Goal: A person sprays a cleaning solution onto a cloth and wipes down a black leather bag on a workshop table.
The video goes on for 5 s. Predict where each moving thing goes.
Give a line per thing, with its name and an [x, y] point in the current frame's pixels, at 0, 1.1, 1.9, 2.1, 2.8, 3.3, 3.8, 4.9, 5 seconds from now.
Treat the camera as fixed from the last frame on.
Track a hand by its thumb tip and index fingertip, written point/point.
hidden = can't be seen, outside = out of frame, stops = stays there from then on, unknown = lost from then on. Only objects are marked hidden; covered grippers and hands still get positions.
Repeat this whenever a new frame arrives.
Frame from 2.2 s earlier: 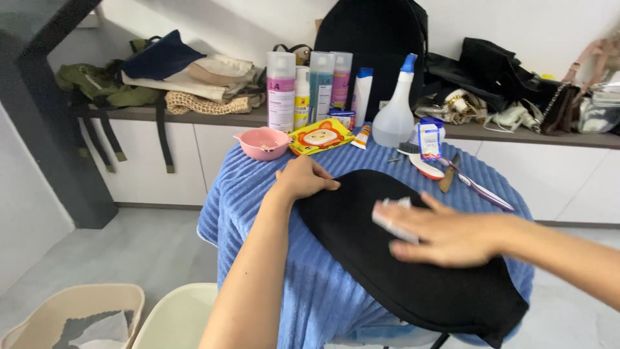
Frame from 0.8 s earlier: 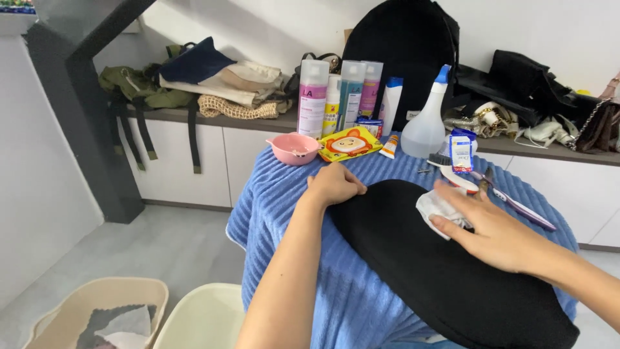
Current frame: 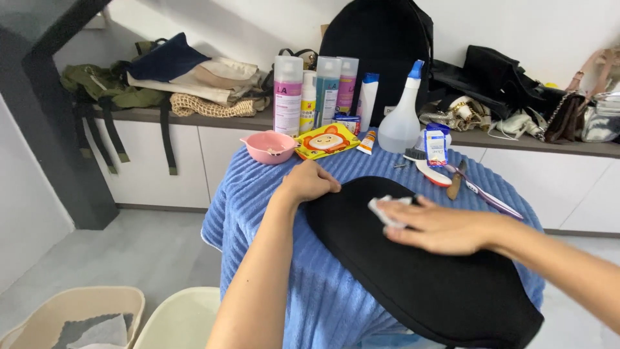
white cleaning wipe: [389, 211] [359, 216] [339, 210] [332, 217] [346, 214] [347, 231] [327, 229] [392, 191] [377, 191]
left hand: [337, 187]/[340, 185] [320, 198]/[324, 185] [315, 198]/[321, 181] [314, 198]/[321, 182] [316, 195]/[318, 186] [315, 197]/[315, 191] [316, 198]/[316, 191] [324, 195]/[314, 183] [325, 199]/[313, 184]
right hand: [380, 233]/[375, 209] [356, 237]/[342, 217] [331, 236]/[322, 210] [327, 253]/[314, 219] [336, 244]/[326, 215] [349, 272]/[327, 229] [339, 281]/[307, 233] [373, 212]/[373, 191] [356, 216]/[358, 192]

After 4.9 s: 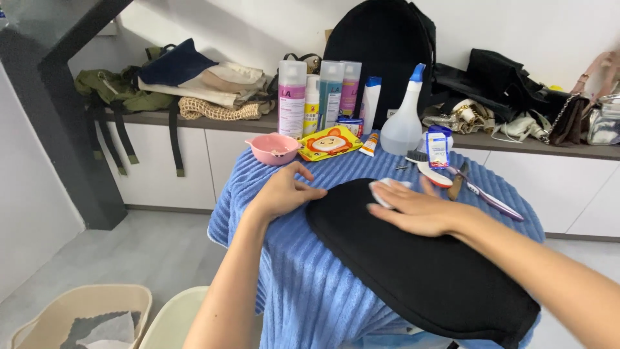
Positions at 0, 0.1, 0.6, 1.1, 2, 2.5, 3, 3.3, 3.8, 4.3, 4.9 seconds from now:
white cleaning wipe: [388, 192] [373, 192] [387, 199] [391, 195] [349, 213] [337, 209] [319, 216] [339, 241] [340, 248] [341, 249] [382, 275]
flat black oval bag: [421, 264] [418, 264] [416, 262] [419, 261] [417, 264] [415, 261] [408, 257] stops
left hand: [323, 196]/[313, 184] [324, 199]/[313, 185] [325, 205]/[315, 193] [324, 204]/[315, 196] [323, 204]/[316, 197] [322, 204]/[314, 195] [317, 201]/[311, 194] [320, 202]/[309, 193] [317, 200]/[304, 195] [316, 200]/[303, 194] [318, 202]/[310, 196]
right hand: [370, 212]/[371, 192] [353, 216]/[356, 193] [366, 219]/[373, 197] [369, 211]/[375, 193] [348, 238]/[333, 214] [340, 224]/[323, 210] [313, 246]/[302, 216] [347, 288]/[318, 238] [348, 300]/[314, 239] [352, 301]/[319, 238] [392, 333]/[355, 264]

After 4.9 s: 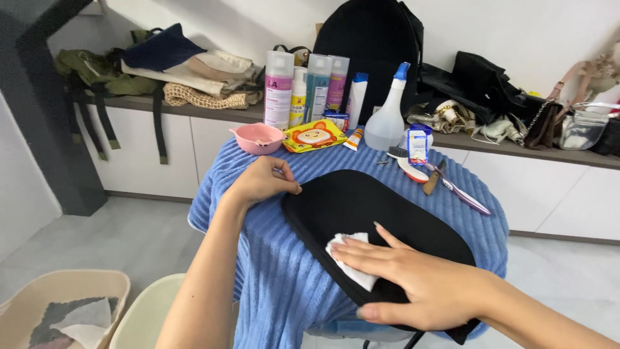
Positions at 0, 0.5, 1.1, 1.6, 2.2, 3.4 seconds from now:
white cleaning wipe: [353, 259] [370, 219] [319, 211] [346, 241] [362, 253] [315, 220]
flat black oval bag: [381, 246] [366, 226] [352, 208] [352, 210] [351, 211] [354, 207]
left hand: [300, 191]/[291, 185] [306, 181]/[288, 176] [295, 180]/[300, 158] [297, 183]/[302, 162] [296, 182]/[300, 162] [298, 175]/[301, 156]
right hand: [358, 311]/[329, 248] [361, 247]/[351, 212] [325, 248]/[303, 211] [360, 297]/[324, 236] [379, 279]/[339, 226] [311, 268]/[300, 211]

